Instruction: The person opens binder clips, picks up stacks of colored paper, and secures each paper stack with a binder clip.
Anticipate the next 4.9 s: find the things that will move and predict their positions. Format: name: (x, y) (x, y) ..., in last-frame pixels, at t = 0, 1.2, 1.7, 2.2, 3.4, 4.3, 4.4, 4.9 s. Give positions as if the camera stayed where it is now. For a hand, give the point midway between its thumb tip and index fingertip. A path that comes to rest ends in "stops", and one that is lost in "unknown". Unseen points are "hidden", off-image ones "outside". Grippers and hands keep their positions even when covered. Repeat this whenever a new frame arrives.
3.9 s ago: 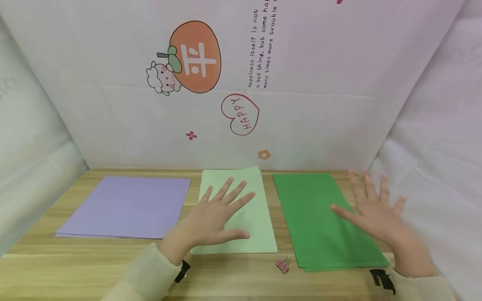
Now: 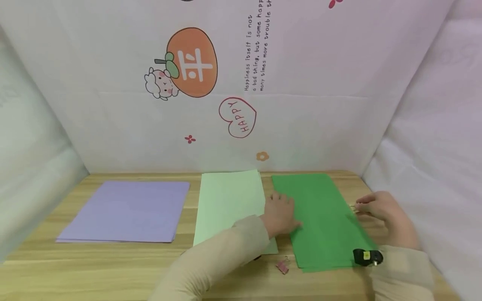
dark green paper stack: (319, 218) hidden (326, 217) (323, 222) (289, 193) (255, 171) (254, 169) (246, 163)
yellow binder clip: (354, 209) (356, 208) (359, 208) hidden (359, 180) (335, 169) (333, 168) (323, 165)

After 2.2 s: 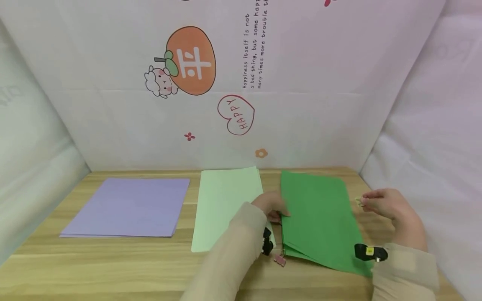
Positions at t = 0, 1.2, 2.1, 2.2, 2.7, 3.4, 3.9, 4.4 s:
dark green paper stack: (319, 217) (286, 188) (253, 167) (252, 165) (244, 158) (255, 161) (251, 155) (251, 154)
yellow binder clip: hidden (354, 175) (329, 164) (328, 163) (318, 160) (319, 162) (313, 162) (308, 163)
left hand: (294, 214) (257, 188) (220, 175) (219, 174) (212, 170) (215, 169) stops

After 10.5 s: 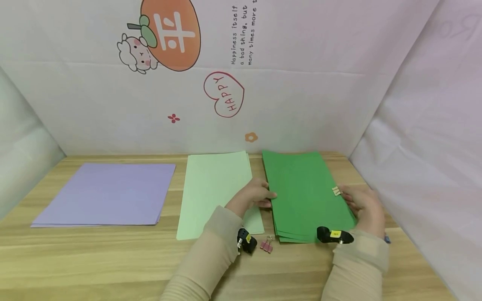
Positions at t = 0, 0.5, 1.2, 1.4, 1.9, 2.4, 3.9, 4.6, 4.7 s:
left hand: (276, 189) (275, 188) (255, 195) (244, 198) (225, 205) unknown
right hand: (347, 191) (353, 190) (357, 167) (350, 163) (328, 168) (307, 180) (271, 226) (276, 240) (277, 241)

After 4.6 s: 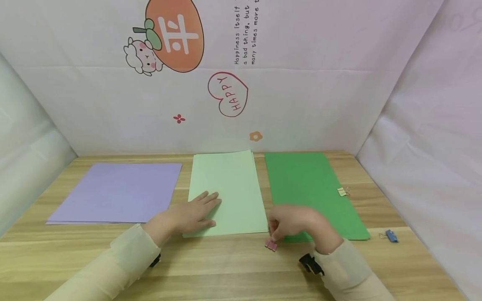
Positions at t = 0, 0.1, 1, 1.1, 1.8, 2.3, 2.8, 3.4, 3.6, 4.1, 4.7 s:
pink binder clip: (270, 245) (271, 246) (267, 222) (267, 219) (268, 213) (270, 203) (272, 196) (273, 191) (275, 187) (276, 179) (278, 175)
right hand: (280, 239) (281, 239) (272, 222) (269, 216) (270, 208) (276, 200) (278, 197) (281, 189) (282, 185) (284, 177) (287, 172)

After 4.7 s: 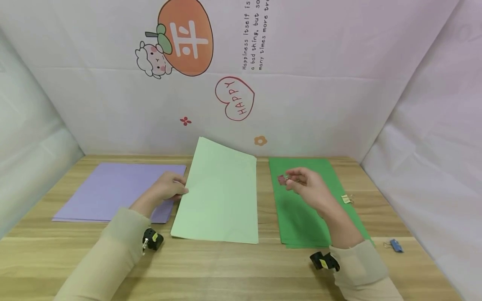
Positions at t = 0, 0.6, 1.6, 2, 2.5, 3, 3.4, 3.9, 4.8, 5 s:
light green paper stack: (221, 193) (219, 184) (224, 175) (222, 200) (222, 201) (224, 198) (225, 181) (228, 172) stops
pink binder clip: (282, 180) (287, 169) (285, 155) (284, 153) (287, 155) (286, 156) (287, 157) (283, 165) (279, 170) (278, 171)
left hand: (192, 187) (190, 181) (191, 172) (193, 173) (193, 189) (194, 190) (193, 179) (193, 172) stops
right hand: (291, 177) (296, 168) (292, 151) (291, 151) (293, 153) (293, 153) (293, 154) (290, 162) (286, 168) (286, 168)

